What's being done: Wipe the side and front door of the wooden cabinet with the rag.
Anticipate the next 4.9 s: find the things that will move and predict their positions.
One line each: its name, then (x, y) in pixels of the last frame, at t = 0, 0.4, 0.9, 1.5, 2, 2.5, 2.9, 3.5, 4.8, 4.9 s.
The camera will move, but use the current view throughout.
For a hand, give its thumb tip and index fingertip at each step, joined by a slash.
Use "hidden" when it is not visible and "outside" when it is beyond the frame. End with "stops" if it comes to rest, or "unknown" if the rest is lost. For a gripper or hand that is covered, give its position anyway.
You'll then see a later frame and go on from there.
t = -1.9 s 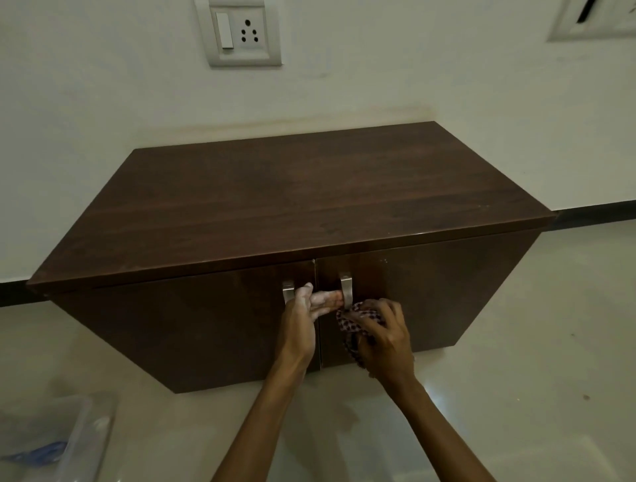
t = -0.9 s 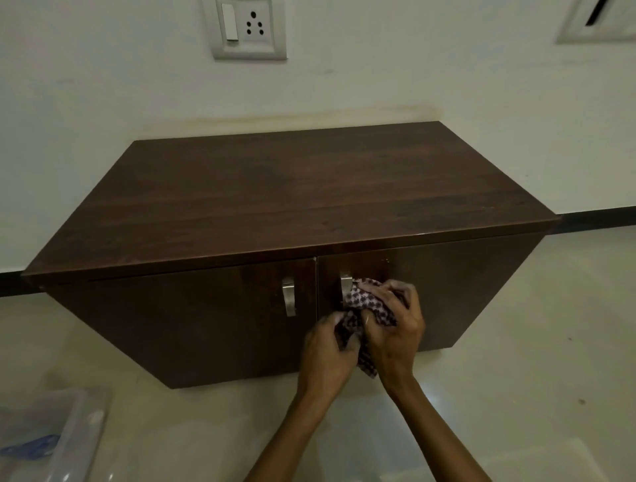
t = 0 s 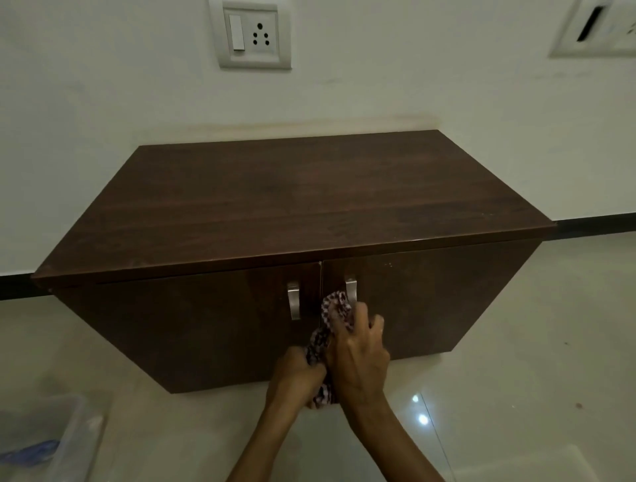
checkered rag: (327, 333) (319, 327) (319, 330) (319, 332) (367, 287) (382, 290) (370, 307) (296, 291) (286, 193) (223, 219)
left hand: (316, 359)/(323, 372) (316, 330)/(310, 320) (316, 330)/(310, 323) (315, 328)/(309, 326) (372, 304)/(364, 306) (342, 314)/(336, 298) (300, 316)/(305, 320) (248, 321)/(245, 300) (215, 291)/(226, 273) (174, 291)/(173, 268)
right hand: (326, 347)/(330, 311) (331, 328)/(333, 295) (335, 316)/(342, 304) (338, 315)/(344, 329) (382, 276)/(399, 259) (382, 286)/(416, 264) (352, 319)/(362, 293) (276, 307)/(260, 280) (262, 220)/(259, 166) (177, 235)/(169, 201)

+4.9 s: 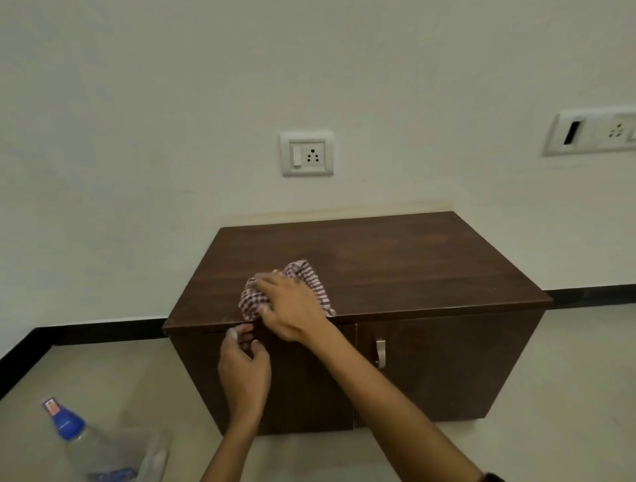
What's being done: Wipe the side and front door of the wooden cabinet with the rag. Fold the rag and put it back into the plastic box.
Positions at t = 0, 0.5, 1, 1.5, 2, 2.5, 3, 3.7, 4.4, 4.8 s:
checkered rag: (286, 290) (313, 287) (254, 293) (342, 250) (355, 257) (518, 288) (433, 279) (418, 218) (312, 182) (264, 186)
left hand: (252, 342)/(251, 325) (169, 345)/(158, 329) (164, 318)/(162, 307) (212, 276)/(209, 271) (274, 274)/(273, 263) (309, 306)/(303, 286) (378, 283)/(377, 275) (400, 191)/(417, 213) (332, 134)/(297, 124) (197, 134)/(213, 142)
right hand: (257, 302)/(251, 277) (278, 305)/(279, 283) (217, 314)/(217, 291) (311, 251)/(317, 236) (322, 264)/(326, 245) (483, 286)/(481, 261) (404, 281)/(400, 256) (412, 217)/(417, 181) (343, 91)/(332, 105) (301, 70)/(299, 112)

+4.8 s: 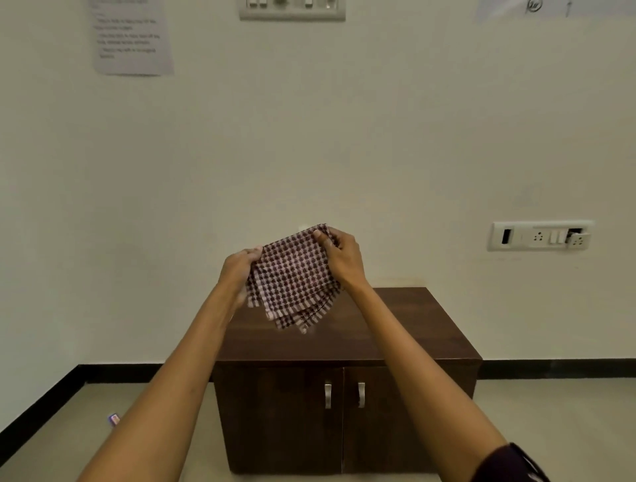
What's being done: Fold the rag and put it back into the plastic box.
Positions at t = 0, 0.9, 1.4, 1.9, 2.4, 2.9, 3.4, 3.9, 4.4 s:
checkered rag: (293, 278) (298, 289) (274, 300) (247, 319) (156, 406) outside outside outside outside
left hand: (262, 250)/(271, 257) (236, 298)/(265, 336) (255, 290)/(264, 285) (233, 305)/(235, 307) (132, 396)/(134, 392) outside outside outside outside
right hand: (314, 229)/(312, 247) (303, 246)/(302, 246) (323, 280)/(310, 280) (265, 311)/(264, 309) (179, 401)/(189, 386) outside outside outside outside

